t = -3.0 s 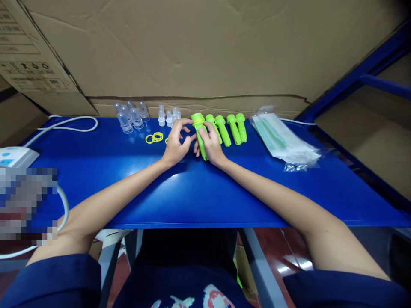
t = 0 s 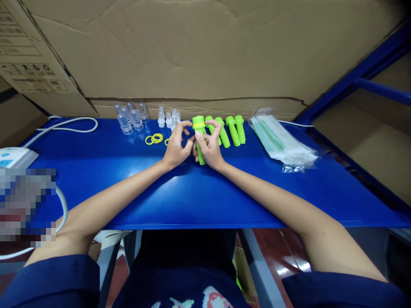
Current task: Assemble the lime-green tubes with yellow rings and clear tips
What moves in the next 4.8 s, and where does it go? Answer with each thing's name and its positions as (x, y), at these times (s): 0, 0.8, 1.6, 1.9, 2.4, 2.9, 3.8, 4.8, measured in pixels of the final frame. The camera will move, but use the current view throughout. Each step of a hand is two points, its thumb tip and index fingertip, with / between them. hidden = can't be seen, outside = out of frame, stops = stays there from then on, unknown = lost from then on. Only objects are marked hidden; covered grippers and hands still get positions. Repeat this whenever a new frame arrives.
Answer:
lime-green tube: (200, 139) (202, 139) (198, 139) (197, 139) (201, 141) (204, 143) (245, 96) (253, 129)
yellow ring: (199, 126) (199, 125) (198, 127) (196, 127) (193, 129) (193, 129) (236, 91) hidden
left hand: (191, 139)/(193, 127) (192, 139)/(195, 124) (188, 136)/(192, 122) (182, 128)/(187, 113) (108, 156)/(89, 141) (125, 153)/(107, 137) (179, 138)/(177, 119) (170, 145)/(168, 145)
right hand: (195, 132)/(202, 126) (207, 121)/(193, 138) (206, 120)/(188, 146) (205, 120)/(187, 135) (202, 122)/(186, 137) (198, 123)/(187, 137) (237, 109)/(240, 95) (245, 127)/(255, 122)

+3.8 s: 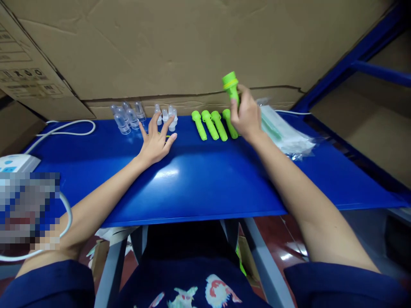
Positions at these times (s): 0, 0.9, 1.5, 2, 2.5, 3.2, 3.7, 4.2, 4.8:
lime-green tube: (232, 91) (248, 121) stops
lime-green tube: (237, 122) (237, 122) (238, 121) (242, 108) (191, 128) (190, 134) (187, 137) (185, 136) (192, 151)
yellow ring: (167, 140) (167, 140) (167, 140) (171, 132) (167, 130) (176, 126) (173, 130) (172, 128) (186, 129)
left hand: (177, 135)/(173, 117) (169, 143)/(167, 142) (167, 142)/(168, 143) (168, 134)/(170, 134) (174, 127)/(168, 128) (176, 115)/(174, 122) (174, 121)/(170, 126) (174, 120)/(174, 128) (188, 132)/(185, 129)
right hand: (233, 101)/(235, 87) (242, 119)/(252, 114) (236, 119)/(242, 121) (238, 105)/(241, 111) (192, 134)/(191, 125) (188, 143)/(186, 134) (187, 146)/(185, 142) (186, 145)/(188, 142) (186, 141)/(185, 125)

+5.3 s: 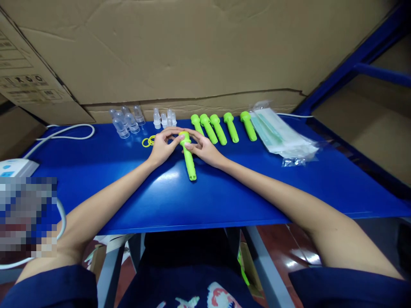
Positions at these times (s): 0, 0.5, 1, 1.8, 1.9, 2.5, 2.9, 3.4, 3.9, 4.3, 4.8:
left hand: (186, 136)/(185, 134) (187, 136)/(184, 135) (186, 136)/(183, 136) (186, 136)/(185, 136) (186, 136)/(184, 136) (183, 137)/(183, 136) (186, 136)/(182, 137) (184, 137)/(182, 138) (182, 138)/(181, 140) (183, 136)/(181, 139) (202, 154)/(190, 124)
right hand: (185, 144)/(180, 129) (184, 144)/(182, 133) (183, 145)/(183, 133) (182, 145)/(183, 131) (182, 145)/(183, 132) (182, 144)/(183, 133) (183, 145)/(185, 133) (183, 144)/(187, 134) (182, 145)/(187, 138) (183, 144)/(186, 136) (189, 138)/(194, 127)

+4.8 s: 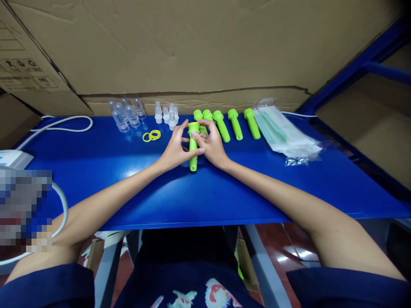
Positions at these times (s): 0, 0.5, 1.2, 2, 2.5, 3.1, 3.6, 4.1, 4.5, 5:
left hand: (204, 150)/(192, 119) (204, 153)/(195, 121) (195, 146)/(193, 120) (194, 146)/(191, 123) (194, 147)/(191, 121) (193, 145)/(187, 123) (193, 145)/(186, 130) stops
right hand: (192, 133)/(196, 123) (193, 133)/(196, 123) (193, 133)/(194, 123) (193, 134)/(196, 126) (194, 132)/(196, 127) (193, 133)/(195, 129) (192, 132)/(195, 129) (191, 133)/(196, 128) (190, 133)/(195, 129) (190, 134)/(186, 132)

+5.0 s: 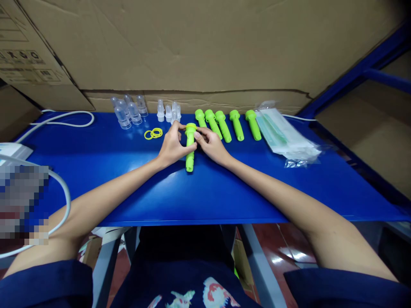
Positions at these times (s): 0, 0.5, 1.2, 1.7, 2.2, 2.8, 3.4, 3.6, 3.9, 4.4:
right hand: (193, 133)/(188, 130) (191, 134)/(189, 134) (193, 132)/(193, 138) (194, 130)/(193, 135) (195, 132)/(198, 126) (190, 137)/(197, 129) (192, 134)/(198, 127) (193, 133)/(197, 127) (192, 135)/(196, 129) (191, 136)/(196, 131)

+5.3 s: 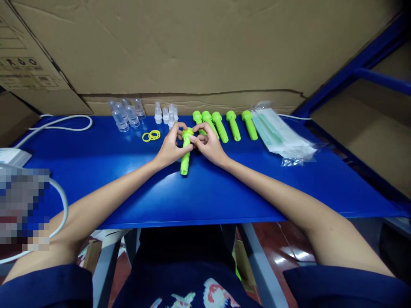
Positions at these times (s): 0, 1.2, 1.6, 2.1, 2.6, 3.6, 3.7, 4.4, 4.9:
left hand: (191, 146)/(189, 131) (195, 141)/(191, 135) (190, 135)/(187, 132) (189, 134)/(189, 131) (190, 134)/(187, 133) (190, 135)/(189, 132) stops

